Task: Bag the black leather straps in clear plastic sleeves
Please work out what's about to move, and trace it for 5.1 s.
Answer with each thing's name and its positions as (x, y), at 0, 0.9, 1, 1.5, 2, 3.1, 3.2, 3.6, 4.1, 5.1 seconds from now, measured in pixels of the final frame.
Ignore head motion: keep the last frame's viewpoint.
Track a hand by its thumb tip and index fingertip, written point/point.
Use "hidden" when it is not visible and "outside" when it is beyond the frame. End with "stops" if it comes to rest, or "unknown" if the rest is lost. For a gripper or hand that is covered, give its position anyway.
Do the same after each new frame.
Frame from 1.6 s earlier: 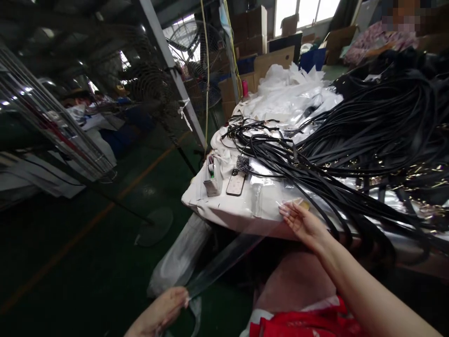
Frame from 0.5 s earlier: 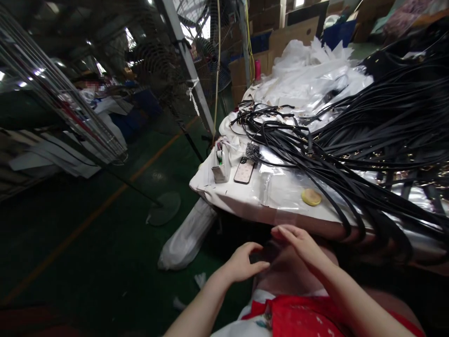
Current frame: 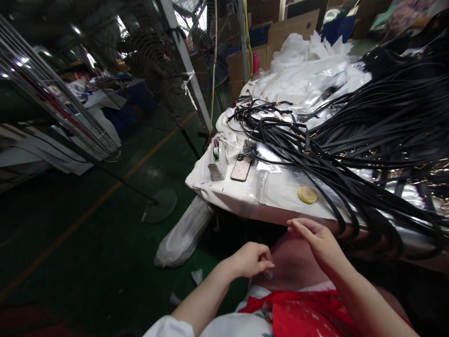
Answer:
clear plastic sleeve: (276, 251) (285, 249) (287, 247) (286, 250) (288, 254) (290, 257) (290, 259) (286, 248) (289, 246) (285, 240)
left hand: (273, 269)/(270, 268) (293, 254)/(295, 256) (292, 257)/(295, 259) (293, 264)/(295, 264) (295, 269)/(294, 267) (294, 258)/(294, 261) (295, 260)/(294, 262) (287, 248)/(287, 251) (300, 265)/(293, 258) (290, 254)/(287, 258)
right hand: (295, 224)/(288, 224) (283, 241)/(297, 255) (284, 239)/(295, 253) (284, 242)/(290, 252) (283, 245)/(300, 256) (284, 244)/(290, 253) (283, 244)/(297, 254) (289, 245)/(289, 248) (281, 248)/(304, 256) (340, 205)/(337, 208)

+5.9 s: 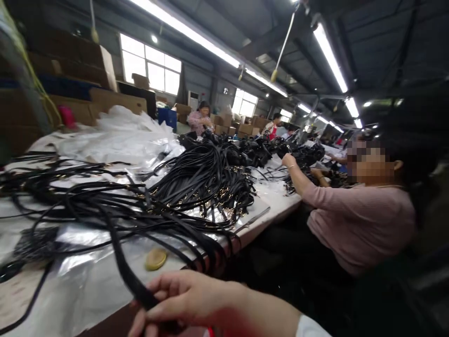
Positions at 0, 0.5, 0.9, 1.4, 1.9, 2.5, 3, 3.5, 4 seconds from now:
black leather strap: (130, 276) (175, 293) (190, 277) (188, 282) (184, 291) (180, 282) (160, 319) (146, 317) (137, 308)
right hand: (148, 309)/(145, 304) (158, 304)/outside (170, 294)/(166, 312) (182, 280)/(172, 292) (170, 303)/(169, 322) (173, 278)/(155, 295) (158, 290)/(144, 303) (166, 264)/(152, 288) outside

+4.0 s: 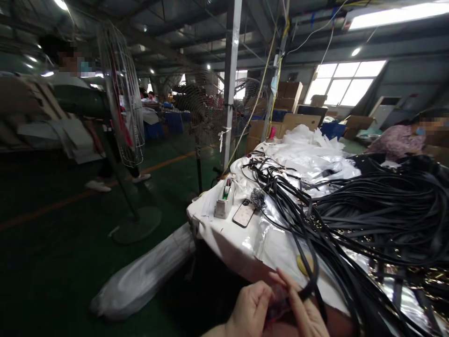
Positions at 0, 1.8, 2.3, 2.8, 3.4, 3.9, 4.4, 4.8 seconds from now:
clear plastic sleeve: (276, 301) (295, 316) (299, 278) (345, 240) (363, 258) (373, 269) (355, 256) (363, 269)
black leather strap: (309, 286) (319, 316) (349, 267) (348, 247) (411, 251) (381, 268) (367, 260) (397, 260)
left hand: (271, 289)/(273, 311) (287, 316)/(297, 322) (294, 258)/(303, 274) (344, 220)/(349, 241) (358, 239)/(366, 249) (385, 254)/(391, 261) (342, 237)/(358, 258) (358, 249)/(372, 267)

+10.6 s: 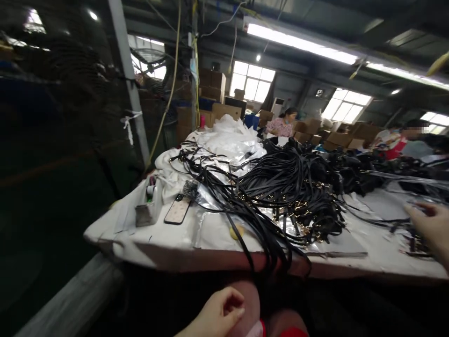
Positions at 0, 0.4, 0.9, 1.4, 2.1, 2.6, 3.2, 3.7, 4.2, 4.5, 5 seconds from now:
clear plastic sleeve: hidden hidden hidden hidden (215, 251) (194, 299) outside (202, 279) (191, 312) (188, 328) (210, 286)
left hand: (244, 314)/(242, 307) (229, 327)/(230, 319) (228, 336)/(229, 328) outside/(230, 330) (208, 283)/(212, 296) (219, 245)/(224, 262) outside (187, 298)/(190, 301) outside (180, 331)/(179, 325) (209, 297)/(215, 284)
right hand: (373, 204)/(366, 213) (246, 253)/(244, 250) (236, 239)/(237, 226) (236, 235)/(237, 228) (215, 246)/(216, 252) outside (201, 251)/(197, 253) (175, 317)/(171, 330) (216, 257)/(209, 261) (198, 283)/(192, 296) (215, 291)/(207, 288)

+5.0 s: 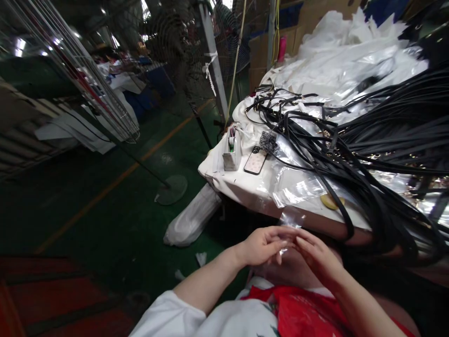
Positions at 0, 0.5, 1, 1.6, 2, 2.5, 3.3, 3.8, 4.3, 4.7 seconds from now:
clear plastic sleeve: (288, 234) (284, 251) (284, 261) (288, 259) (283, 257) (284, 258) (294, 251) (312, 253) (341, 315) (325, 272)
black leather strap: hidden hidden hidden hidden hidden hidden (339, 204) (310, 208) (379, 246) (348, 220)
left hand: (289, 244)/(293, 234) (294, 248)/(284, 254) (298, 265)/(288, 264) (300, 262)/(294, 265) (293, 249)/(285, 256) (299, 261)/(287, 259) (303, 262)/(293, 263) (312, 272)/(309, 269) (338, 322)/(334, 320) (322, 285)/(315, 283)
right hand: (295, 241)/(285, 234) (288, 241)/(289, 246) (289, 247)/(291, 253) (292, 246)/(299, 257) (293, 247)/(292, 249) (294, 246)/(297, 251) (315, 235)/(324, 250) (324, 240)/(319, 237) outside/(432, 191) (332, 229)/(321, 231)

